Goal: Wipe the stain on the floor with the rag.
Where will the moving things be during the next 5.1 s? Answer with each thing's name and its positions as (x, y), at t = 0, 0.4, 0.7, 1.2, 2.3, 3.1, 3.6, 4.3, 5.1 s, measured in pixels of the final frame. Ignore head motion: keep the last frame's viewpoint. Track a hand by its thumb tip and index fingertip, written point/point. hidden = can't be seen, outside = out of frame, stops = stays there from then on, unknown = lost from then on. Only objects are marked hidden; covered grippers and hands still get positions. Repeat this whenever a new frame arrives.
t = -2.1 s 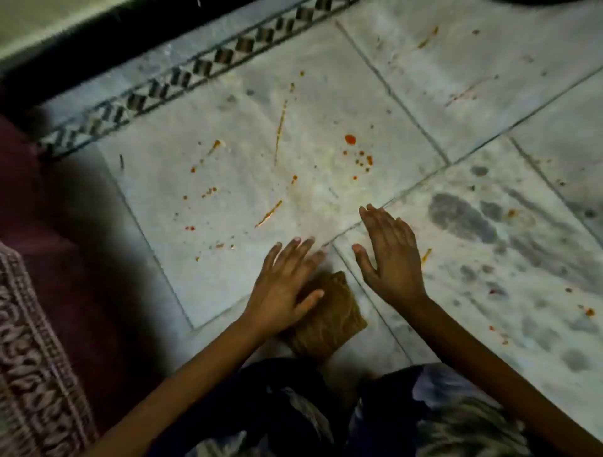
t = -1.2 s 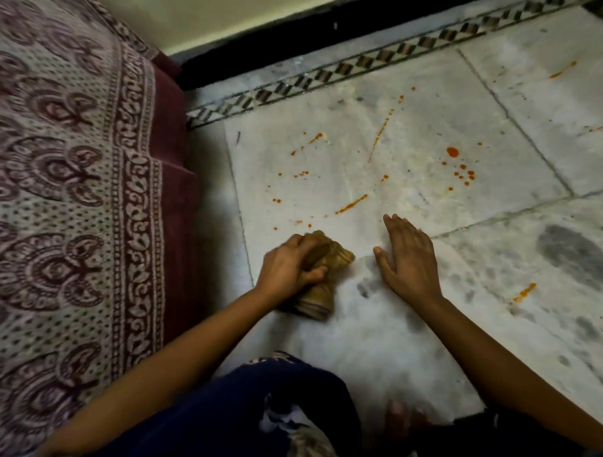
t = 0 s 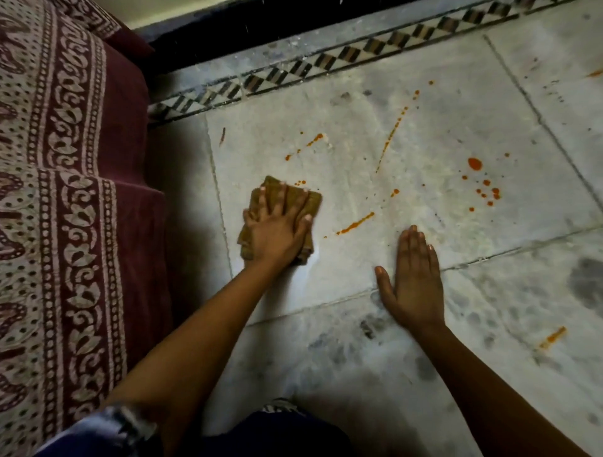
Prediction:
brown folded rag: (281, 221) (252, 218) (269, 238) (287, 201) (302, 170) (299, 128) (328, 148) (365, 191) (344, 233)
left hand: (309, 214)/(303, 189) (275, 210)/(268, 186) (294, 239)/(295, 210) (313, 204)/(312, 179) (324, 179)/(328, 156) (320, 127)/(314, 107) (349, 152)/(351, 131) (393, 195)/(393, 174) (358, 253)/(371, 227)
right hand: (379, 263)/(405, 231) (379, 263)/(405, 230) (384, 257)/(408, 226) (384, 246)/(413, 215) (389, 225)/(413, 198) (388, 226)/(411, 196) (390, 226)/(414, 196) (423, 266)/(455, 237) (428, 266)/(458, 237)

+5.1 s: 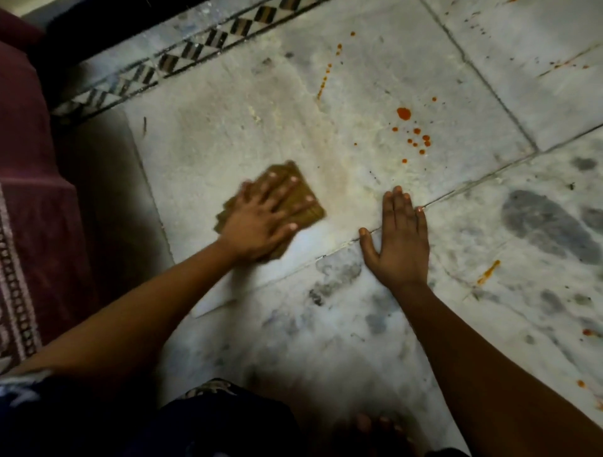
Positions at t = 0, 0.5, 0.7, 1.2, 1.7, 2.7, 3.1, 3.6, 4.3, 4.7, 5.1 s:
brown folded rag: (271, 209) (313, 189) (285, 159) (292, 133) (285, 104) (320, 76) (345, 21) (317, 7) (386, 40) (335, 94) (365, 130)
left hand: (294, 226)/(305, 197) (340, 205)/(355, 176) (313, 160)/(316, 134) (319, 136)/(321, 111) (310, 103)/(308, 78) (344, 84)/(347, 61) (375, 6)/outside outside (421, 36)/(422, 23) (362, 88)/(362, 66) (389, 135)/(396, 111)
right hand: (364, 227)/(390, 192) (387, 209)/(413, 179) (413, 186)/(451, 159) (420, 157)/(461, 130) (414, 151)/(449, 128) (410, 153)/(444, 132) (409, 152)/(443, 131) (409, 153)/(443, 133) (410, 152)/(443, 132) (426, 157)/(455, 140) (437, 176)/(467, 155)

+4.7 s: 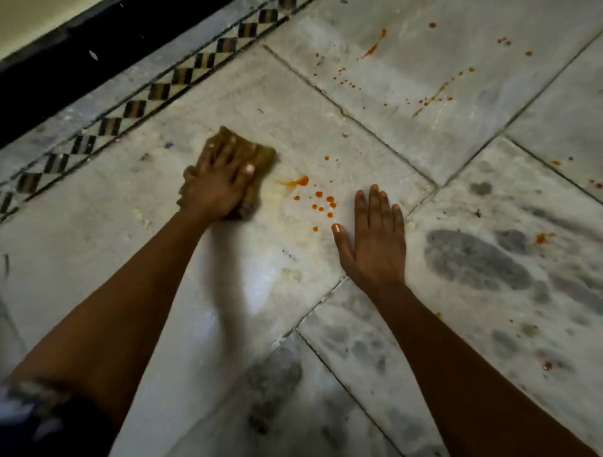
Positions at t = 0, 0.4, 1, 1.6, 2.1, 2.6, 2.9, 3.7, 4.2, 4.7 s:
brown folded rag: (229, 173) (268, 206) (260, 184) (274, 148) (286, 220) (312, 221) (270, 190) (295, 191) (204, 190) (194, 239)
left hand: (254, 164)/(250, 139) (293, 208)/(295, 178) (283, 184)/(283, 154) (298, 146)/(299, 123) (318, 212)/(308, 184) (352, 237)/(356, 205) (303, 186)/(299, 158) (330, 197)/(326, 166) (230, 172)/(213, 153) (227, 232)/(214, 199)
right hand: (337, 220)/(363, 192) (354, 236)/(378, 204) (352, 236)/(376, 205) (355, 234)/(380, 204) (354, 236)/(380, 206) (368, 230)/(383, 205) (369, 228)/(391, 201) (364, 229)/(389, 203) stops

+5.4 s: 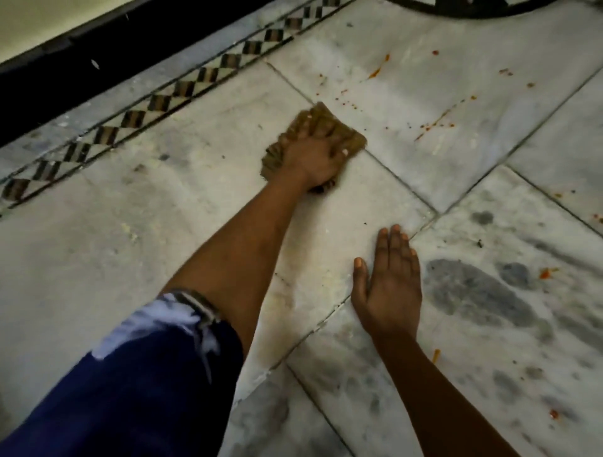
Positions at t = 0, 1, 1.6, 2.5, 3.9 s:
brown folded rag: (314, 147) (330, 172) (324, 109) (334, 69) (364, 38)
left hand: (349, 149)/(348, 127) (345, 91)/(347, 121) (331, 63)/(331, 63) (367, 69)/(359, 49) (392, 34)/(385, 16)
right hand: (362, 257)/(387, 229) (582, 272)/(546, 163) (447, 168)/(472, 138) (445, 140)/(477, 127) (446, 141)/(476, 129)

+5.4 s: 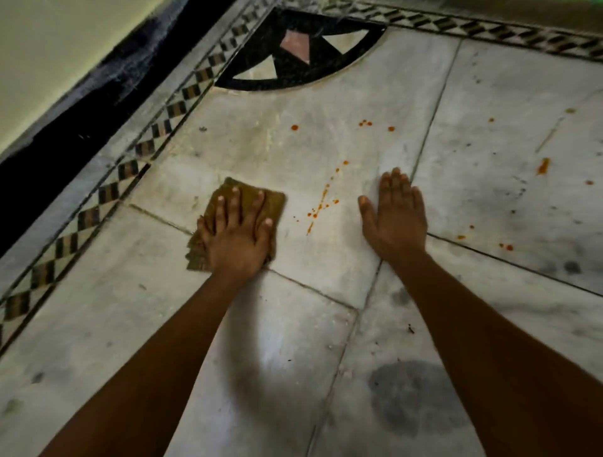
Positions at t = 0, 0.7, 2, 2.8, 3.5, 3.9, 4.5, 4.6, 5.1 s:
brown folded rag: (236, 225) (274, 120) (378, 108) (340, 138) (333, 141) (313, 152) (281, 187) (289, 222) (245, 161)
left hand: (268, 218)/(257, 190) (303, 104)/(287, 91) (403, 109)/(409, 92) (364, 137)/(373, 122) (360, 144)/(361, 123) (340, 152)/(339, 130) (311, 185)/(308, 159) (320, 224)/(317, 193) (274, 149)/(261, 133)
right hand: (363, 197)/(390, 170) (378, 185)/(407, 161) (376, 186)/(405, 161) (375, 186)/(405, 162) (379, 186)/(404, 157) (381, 187)/(406, 158) (378, 185)/(405, 158) (367, 197)/(397, 169) (356, 209)/(386, 179)

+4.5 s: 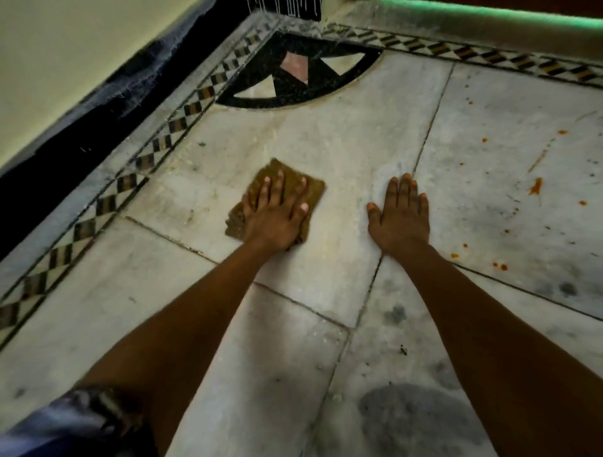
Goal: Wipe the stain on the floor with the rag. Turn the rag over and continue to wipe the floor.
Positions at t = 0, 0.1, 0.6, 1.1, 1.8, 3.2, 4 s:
brown folded rag: (277, 204) (282, 239) (243, 178) (218, 208) (230, 214) outside outside
left hand: (306, 203)/(304, 177) (313, 241)/(311, 210) (271, 167)/(259, 151) (245, 205)/(238, 178) (255, 227)/(255, 198) outside outside
right hand: (371, 204)/(398, 178) (361, 215)/(391, 188) (349, 227)/(380, 198) (352, 227)/(381, 203) (351, 227)/(380, 203) outside outside

